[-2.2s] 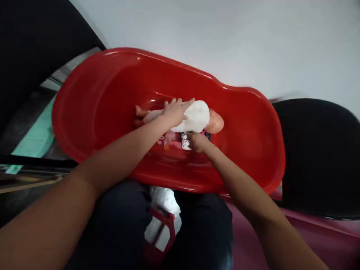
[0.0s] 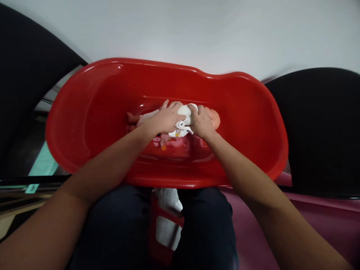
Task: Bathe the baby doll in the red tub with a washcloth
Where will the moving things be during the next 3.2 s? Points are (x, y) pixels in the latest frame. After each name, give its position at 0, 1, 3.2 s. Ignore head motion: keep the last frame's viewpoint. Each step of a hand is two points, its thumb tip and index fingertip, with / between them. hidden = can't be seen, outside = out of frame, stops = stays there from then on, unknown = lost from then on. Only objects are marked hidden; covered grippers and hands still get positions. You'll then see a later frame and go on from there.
white patterned washcloth: (181, 129) (154, 113) (141, 98)
left hand: (179, 126)/(184, 118) (154, 111)/(154, 99) (148, 102)/(140, 91)
right hand: (187, 121)/(187, 106) (190, 114)/(191, 107) (195, 117)/(191, 106)

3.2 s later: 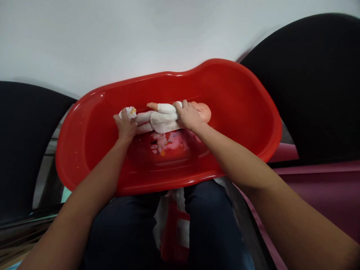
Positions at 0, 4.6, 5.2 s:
white patterned washcloth: (129, 114) (147, 131) (142, 126)
left hand: (136, 116)/(127, 109) (146, 133)/(144, 125) unknown

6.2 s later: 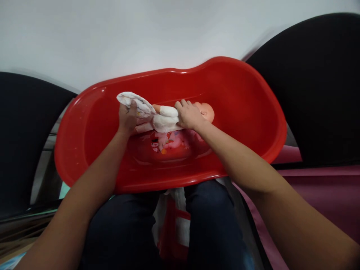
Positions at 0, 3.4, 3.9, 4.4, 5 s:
baby doll in white outfit: (171, 120) (177, 136) (176, 135) (177, 135) (179, 140)
white patterned washcloth: (136, 104) (157, 116) (172, 104) (189, 93) (180, 100)
left hand: (133, 100)/(136, 98) (158, 113)/(158, 108) (165, 119)/(165, 111) (176, 117)/(171, 112) (170, 123)/(169, 122)
right hand: (180, 120)/(176, 108) (164, 130)/(168, 124) (178, 105)/(179, 103) (187, 99)/(190, 95) (180, 107)/(183, 104)

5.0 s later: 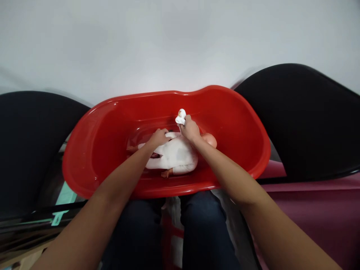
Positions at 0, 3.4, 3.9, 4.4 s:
white patterned washcloth: (181, 118) (172, 126) (175, 120) (170, 128)
right hand: (181, 124)/(183, 121) (170, 115)/(171, 119) (174, 108)/(172, 110) (164, 117)/(171, 123)

